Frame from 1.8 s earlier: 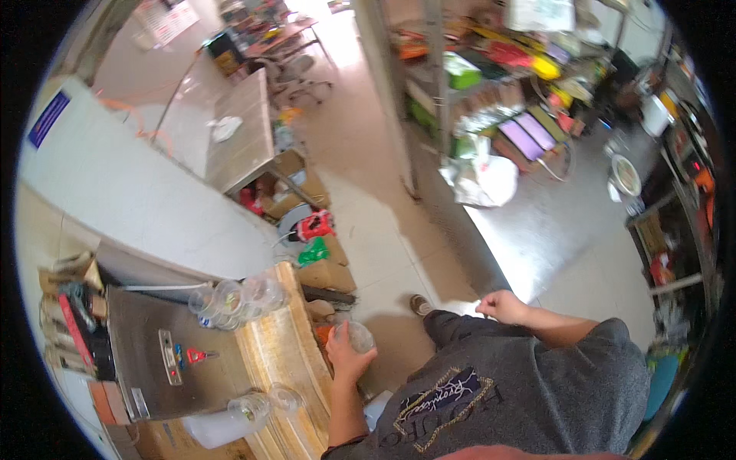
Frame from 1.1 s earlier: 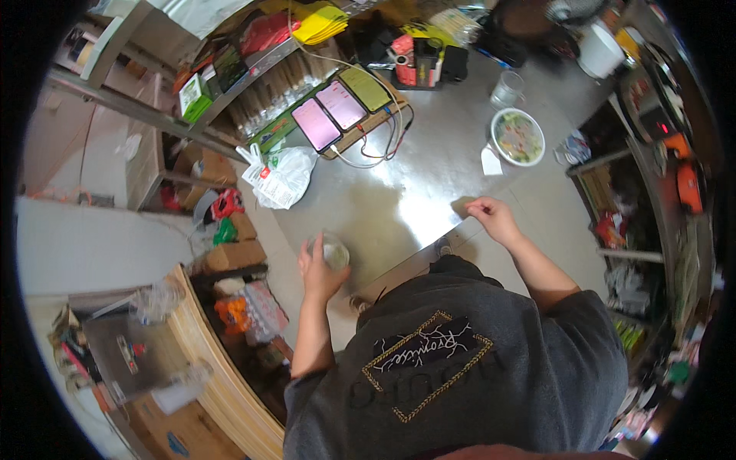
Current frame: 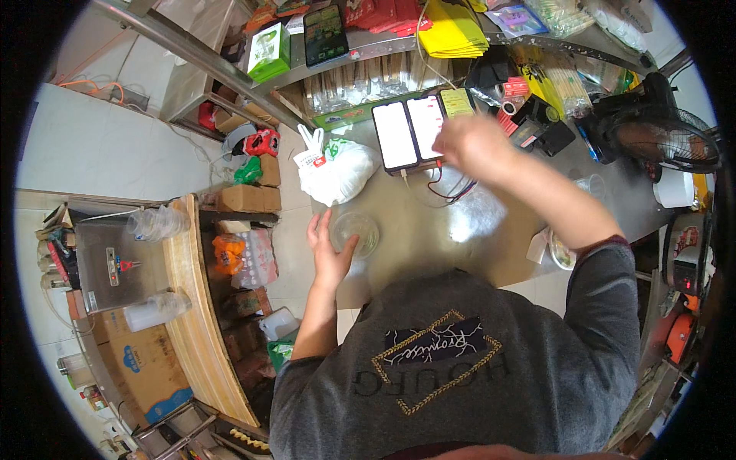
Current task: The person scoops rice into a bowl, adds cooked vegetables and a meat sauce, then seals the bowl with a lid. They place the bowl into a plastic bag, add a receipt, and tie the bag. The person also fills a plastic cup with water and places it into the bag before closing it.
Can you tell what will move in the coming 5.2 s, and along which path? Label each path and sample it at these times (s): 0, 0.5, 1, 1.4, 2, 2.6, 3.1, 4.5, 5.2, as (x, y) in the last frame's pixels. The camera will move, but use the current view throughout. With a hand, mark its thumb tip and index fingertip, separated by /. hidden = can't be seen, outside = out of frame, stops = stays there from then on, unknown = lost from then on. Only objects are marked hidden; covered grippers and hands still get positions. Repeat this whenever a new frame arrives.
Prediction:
white lidded bowl of food: (562, 250) (562, 250) (562, 250) (562, 250) (562, 250) (562, 250) (562, 250) (562, 250) (571, 237)
white plastic bag with green print: hidden hidden hidden (360, 168) (351, 226) (382, 236) (450, 222) (431, 258) (429, 250)
left hand: (355, 238)/(329, 210) (367, 234)/(343, 203) (391, 214)/(374, 170) (320, 213)/(330, 195) (317, 242)/(331, 230) (344, 238)/(346, 230) (419, 240)/(424, 232) (374, 252)/(384, 250) (383, 241)/(386, 233)
right hand: (442, 150)/(448, 146) outside outside (408, 204)/(400, 198) (453, 128)/(444, 121) (434, 222)/(433, 229) (467, 228)/(466, 225) (487, 242)/(485, 223) (559, 254)/(573, 239)

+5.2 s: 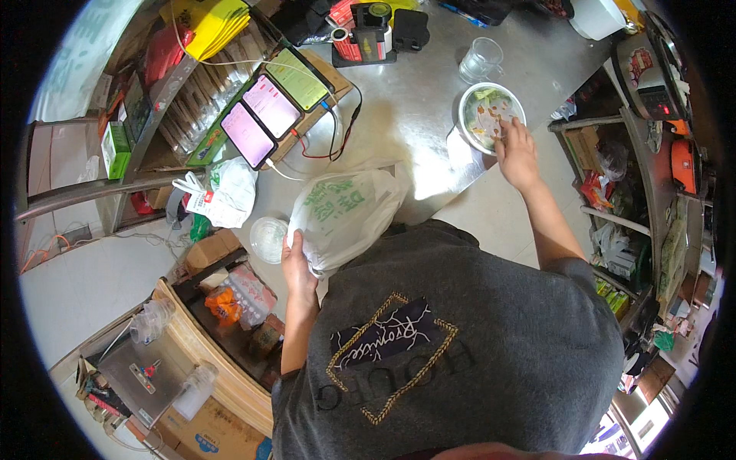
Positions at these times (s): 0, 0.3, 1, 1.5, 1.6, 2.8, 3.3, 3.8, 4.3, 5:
small clear lidded plastic cup: (270, 239) (270, 239) (270, 239) (270, 239) (270, 239) (270, 239) (270, 239) (273, 239) (227, 267) (298, 217)
white lidded bowl of food: (491, 117) (436, 139) (399, 118) (345, 213) (337, 211) stops
long paper receipt: (459, 146) (459, 146) (459, 146) (459, 146) (459, 146) (350, 208) (398, 127) (387, 137) stops
left hand: (298, 230)/(300, 220) (297, 230)/(299, 220) (303, 233)/(306, 224) (303, 227)/(304, 216) (305, 231)/(300, 219) (303, 174)/(285, 158) (261, 249)/(242, 245) (306, 249)/(270, 219) (281, 272)/(242, 245) (356, 237)/(336, 188)
right hand: (490, 141)/(497, 118) (467, 144)/(481, 121) (438, 122)/(428, 119) (374, 189)/(370, 161) (388, 162)/(393, 144) (374, 200)/(344, 182) (413, 126)/(392, 109) (327, 121)/(335, 116) (216, 81)/(224, 65) (248, 75)/(249, 73)

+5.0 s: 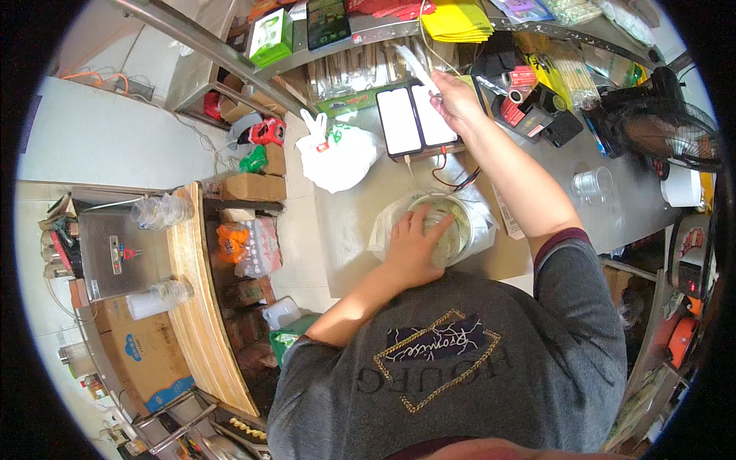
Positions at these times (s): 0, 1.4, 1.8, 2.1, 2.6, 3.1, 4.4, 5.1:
small clear lidded plastic cup: (435, 225) (463, 250) (463, 250) (463, 250) hidden hidden hidden hidden
white plastic bag with green print: (431, 230) (434, 235) (431, 237) (428, 247) (430, 242) (431, 244) (437, 239) (443, 237)
long paper receipt: (507, 210) (507, 210) (507, 210) (507, 210) (507, 210) (507, 210) (507, 210) (418, 225)
wrapped disposable chopsticks set: (419, 71) (457, 229) (445, 237) (428, 248) hidden hidden hidden hidden
left hand: (437, 265)/(451, 217) (438, 246)/(438, 238) (439, 248)/(438, 242) (416, 276)/(417, 264) (431, 255)/(435, 256) (407, 269)/(412, 264) (400, 266)/(400, 251) (418, 204)/(423, 192)
right hand: (430, 73)/(428, 70) (481, 226)/(479, 224) (467, 275)/(461, 248) (469, 279)/(450, 268) (443, 279)/(448, 269) (456, 217)/(457, 221) (464, 226)/(461, 219) (459, 272)/(439, 261)

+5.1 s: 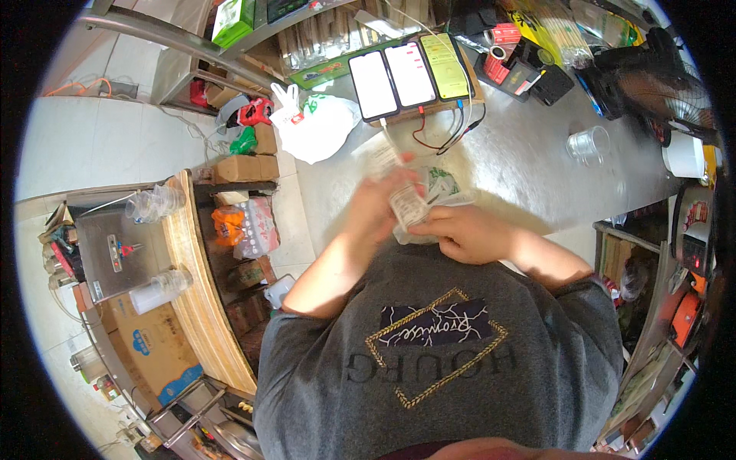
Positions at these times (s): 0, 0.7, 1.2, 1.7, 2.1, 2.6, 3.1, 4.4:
white plastic bag with green print: (435, 198) (435, 198) (435, 198) (435, 198) (435, 198) (435, 198) (421, 203) (404, 195)
long paper receipt: (398, 190) (340, 211) (373, 204) (390, 202) (417, 193) (471, 201) (430, 257) (428, 231)
red sealing sticker: hidden hidden hidden (523, 89) (433, 156) (507, 187) (445, 245) hidden
left hand: (395, 167)/(402, 155) (300, 180)/(314, 172) (338, 170)/(354, 154) (357, 164)/(374, 151) (385, 151)/(397, 134) (407, 235)/(399, 208) (426, 196)/(421, 185) (406, 197)/(393, 185)
right hand: (444, 238)/(422, 227) (442, 66)/(430, 59) (541, 57)/(545, 47) (519, 90)/(522, 94) (427, 158)/(438, 127) (481, 199)/(486, 189) (433, 247)/(437, 239) (401, 198)/(407, 191)

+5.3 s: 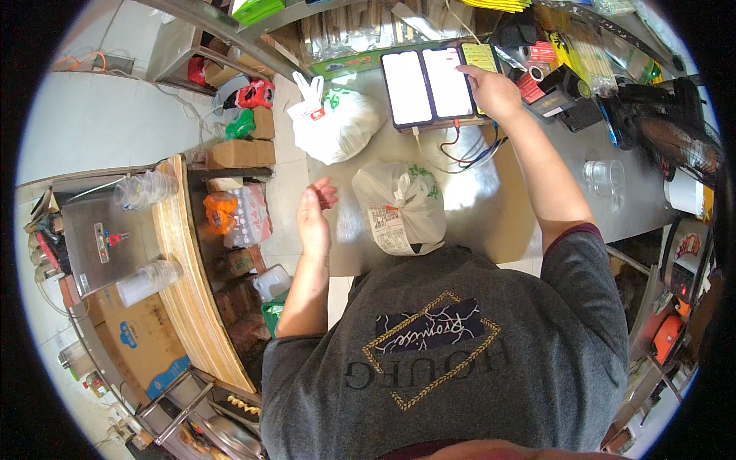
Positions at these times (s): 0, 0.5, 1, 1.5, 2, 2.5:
white plastic bag with green print: (399, 205) (399, 205) (395, 197) (386, 195) (266, 163) (200, 52)
tied white takeout bag with red sticker: (335, 124) (335, 124) (332, 135) (238, 238) (172, 185) (153, 129)
long paper receipt: (390, 231) (390, 231) (390, 225) (393, 218) (260, 223) hidden
left hand: (309, 190)/(328, 181) (301, 144)/(283, 134) (320, 135)/(317, 135) (228, 231)/(229, 225) (176, 189)/(179, 184) (155, 145)/(161, 141)
right hand: (471, 77)/(461, 70) (465, 101)/(459, 92) (403, 205)/(405, 204) (415, 185)/(414, 195) (292, 133)/(286, 142) (195, 32)/(206, 35)

